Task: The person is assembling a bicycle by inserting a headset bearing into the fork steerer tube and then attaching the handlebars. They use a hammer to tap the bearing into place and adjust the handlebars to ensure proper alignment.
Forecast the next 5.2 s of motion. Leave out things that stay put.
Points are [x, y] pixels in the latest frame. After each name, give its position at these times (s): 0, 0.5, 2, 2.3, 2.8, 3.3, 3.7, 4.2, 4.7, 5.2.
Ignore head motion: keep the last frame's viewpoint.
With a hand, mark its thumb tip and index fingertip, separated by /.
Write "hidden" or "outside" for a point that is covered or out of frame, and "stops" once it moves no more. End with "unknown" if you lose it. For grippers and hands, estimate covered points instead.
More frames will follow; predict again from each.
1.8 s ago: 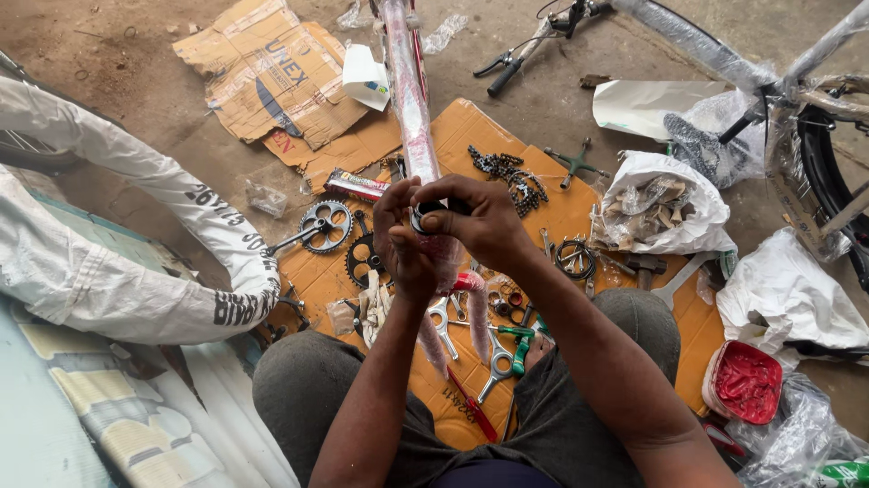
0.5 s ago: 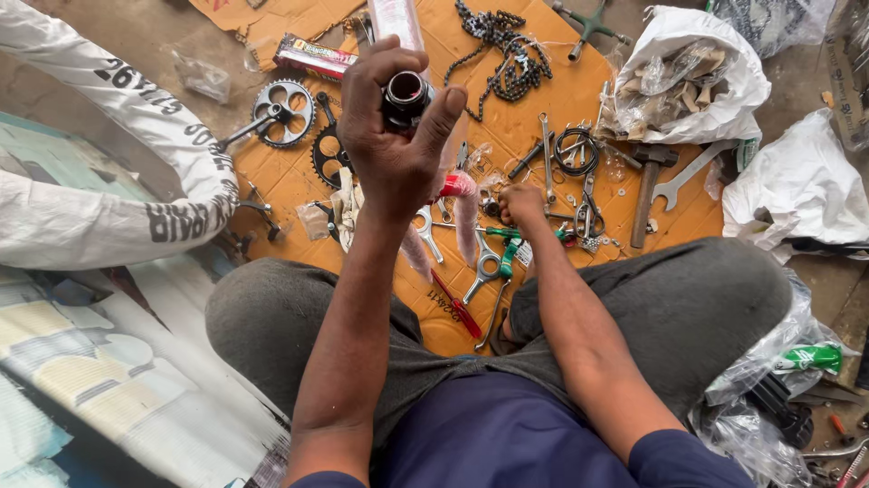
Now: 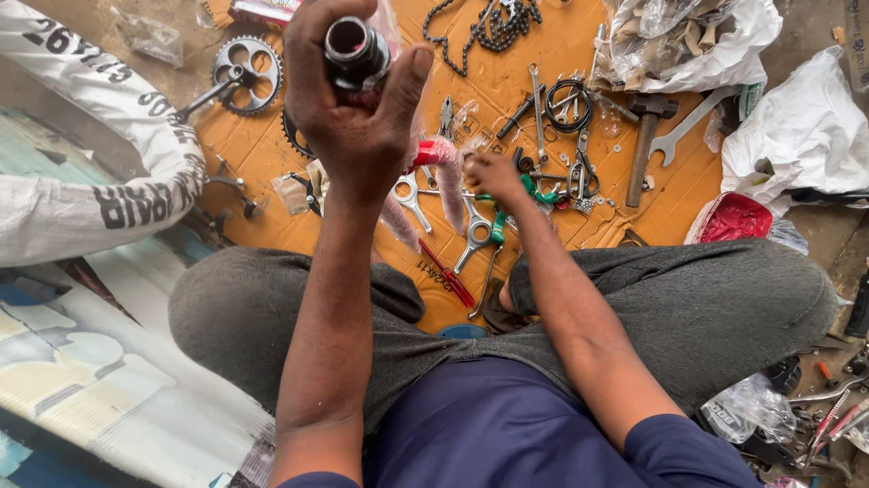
large silver open-ended wrench: [693, 123] [693, 123] outside outside outside [566, 188] [582, 60] outside outside [503, 114]
red plastic-wrapped bicycle frame: [380, 34] [380, 2] outside outside outside outside outside outside outside outside
red plastic-wrapped bicycle fork: [429, 156] [443, 152] [425, 157] [409, 175] [412, 167] [415, 201] [412, 198] [405, 175] [407, 164] [407, 163]
black threaded headset nut: [354, 52] [357, 44] [393, 62] [414, 67] [409, 61] [375, 88] [389, 78] [372, 67] [390, 64] [386, 59]
left hand: [424, 57]/[362, 14] [413, 48]/outside [445, 75]/[400, 10] [441, 83]/[403, 19] [441, 86]/[397, 17] [434, 92]/[375, 36] [393, 69]/[390, 47] [390, 76]/[385, 32] [435, 74]/[394, 28] [438, 71]/[371, 18]
right hand: [469, 167]/[467, 163] [536, 144]/[535, 141] [530, 14]/[530, 3] outside outside [640, 266]/[632, 169] [555, 175]/[555, 134] outside outside [526, 119]/[516, 86]

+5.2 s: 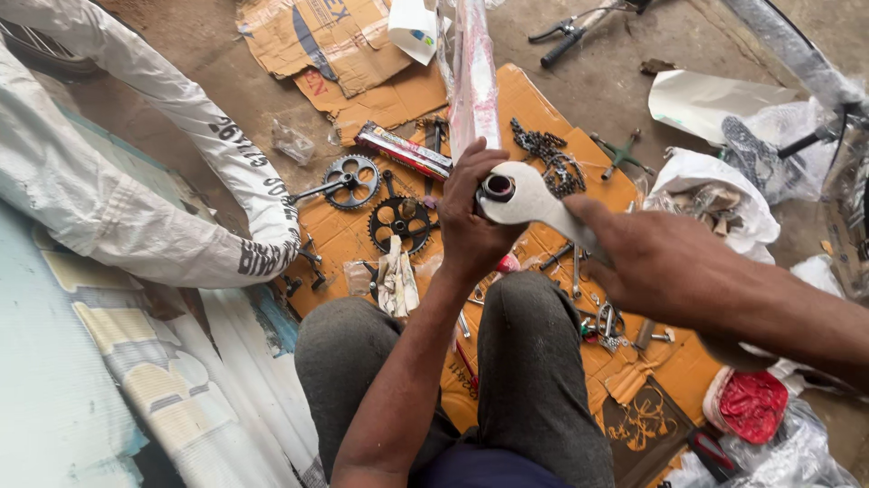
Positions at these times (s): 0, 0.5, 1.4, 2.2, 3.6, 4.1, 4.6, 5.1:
large silver open-ended wrench: [597, 244] [569, 130] [602, 253] [604, 232] [562, 139] [520, 92] [475, 100] [476, 108]
red plastic-wrapped bicycle frame: [474, 79] [476, 65] [464, 69] [471, 65] [472, 64] [465, 57] [462, 132] [460, 133]
left hand: [541, 207]/[503, 167] [533, 210]/[508, 156] [536, 202]/[515, 169] [524, 210]/[516, 177] [516, 202]/[503, 171] [525, 208]/[510, 155] [532, 219]/[510, 174] [527, 217]/[510, 181]
right hand: [598, 249]/[589, 225] [549, 130]/[561, 128] [607, 252]/[628, 256] [619, 232]/[636, 240] [549, 134]/[560, 131] [493, 100]/[487, 87] [453, 108]/[438, 103] [443, 99]/[432, 86]

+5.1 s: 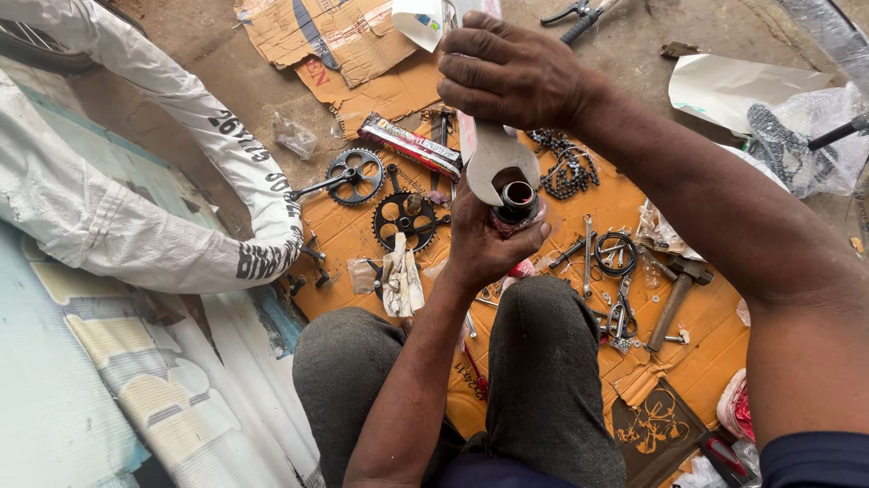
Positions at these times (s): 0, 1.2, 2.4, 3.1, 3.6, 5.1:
large silver open-ended wrench: [489, 108] [619, 207] [591, 140] [602, 174] [618, 231] [633, 203]
red plastic-wrapped bicycle frame: [471, 136] [489, 77] [485, 65] [496, 58] [490, 59] [482, 59]
right hand: [453, 99]/[442, 85] [629, 215]/[622, 198] [570, 126]/[584, 127] [572, 163]/[587, 160] [625, 240]/[635, 257] [626, 204]/[638, 212]

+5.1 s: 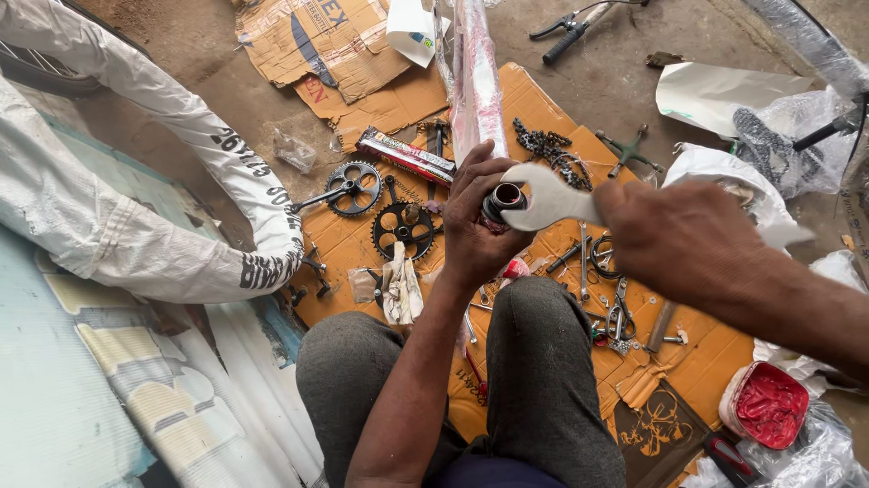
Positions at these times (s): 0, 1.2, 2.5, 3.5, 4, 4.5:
large silver open-ended wrench: [625, 213] [581, 152] [621, 193] [579, 137] [585, 164] [618, 174]
red plastic-wrapped bicycle frame: [478, 81] [484, 90] [488, 103] [489, 99] [483, 96] [481, 118]
black threaded headset nut: [505, 202] [488, 196] [520, 189] [521, 188] [514, 192] [509, 178]
left hand: [540, 220]/[522, 184] [533, 229]/[479, 171] [528, 273]/[501, 264] [528, 274]/[501, 264] [528, 273]/[495, 267] [526, 274]/[495, 258]
right hand: [618, 214]/[630, 221] [575, 140]/[588, 145] [601, 194]/[607, 186] [562, 165]/[556, 130] [568, 176]/[574, 155] [601, 180]/[598, 170]

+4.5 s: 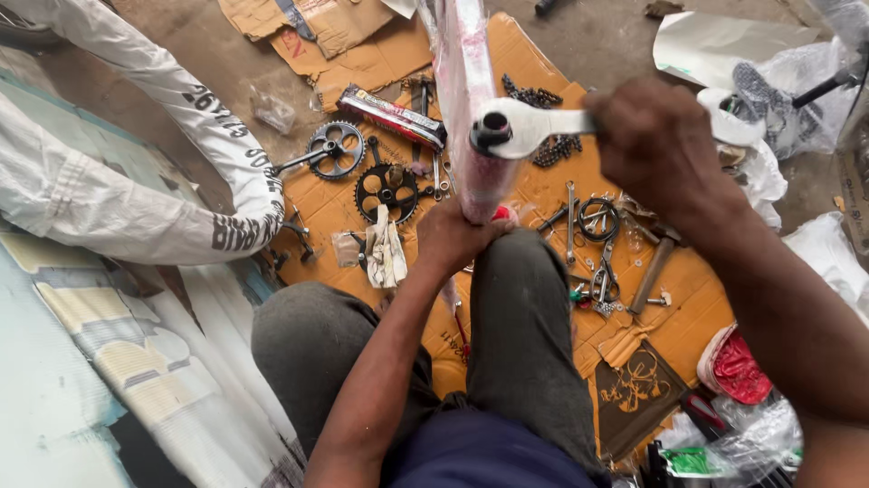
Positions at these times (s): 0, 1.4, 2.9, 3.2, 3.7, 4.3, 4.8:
large silver open-ended wrench: [604, 122] [547, 216] stops
red plastic-wrapped bicycle frame: [466, 68] [476, 54] outside [432, 5] [465, 18] [467, 5] [501, 26]
red plastic-wrapped bicycle fork: [492, 217] [486, 215] [476, 216] [442, 207] [462, 212] [446, 195] [506, 200]
black threaded headset nut: [492, 131] [485, 91] [492, 47] [441, 45] [491, 29] [450, 26] [595, 6]
left hand: [513, 235]/[483, 219] [471, 197]/[461, 193] [477, 234]/[467, 222] [461, 210]/[448, 215] [473, 203]/[462, 196] [441, 167]/[470, 170] [468, 148]/[481, 166]
right hand: [589, 130]/[586, 121] [513, 186]/[504, 207] [436, 184]/[450, 173] [418, 188]/[425, 173] [490, 178]/[491, 157] [439, 201]/[465, 161] [497, 199]/[516, 157]

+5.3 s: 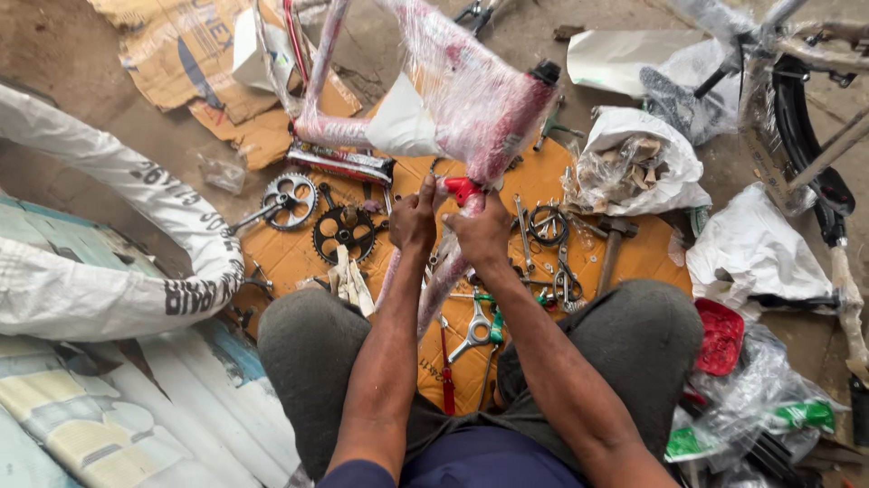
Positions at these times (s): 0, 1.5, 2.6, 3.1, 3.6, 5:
red plastic-wrapped bicycle frame: [428, 81] [287, 24] [224, 16] [275, 47] [238, 49] [272, 52]
red plastic-wrapped bicycle fork: [455, 217] [353, 144] [362, 216] [380, 219] [364, 223] [374, 218]
black threaded headset nut: [545, 73] hidden [246, 25] [311, 21] [253, 47] [300, 45]
left hand: [427, 178]/[427, 214] [350, 140]/[330, 131] [326, 156]/[357, 163] [382, 210]/[370, 202] [328, 193]/[322, 186] [324, 182]/[353, 188]
right hand: [443, 215]/[455, 184] [362, 170]/[377, 145] [350, 241]/[357, 192] [370, 176]/[369, 172] [358, 224]/[360, 210] [348, 235]/[349, 184]

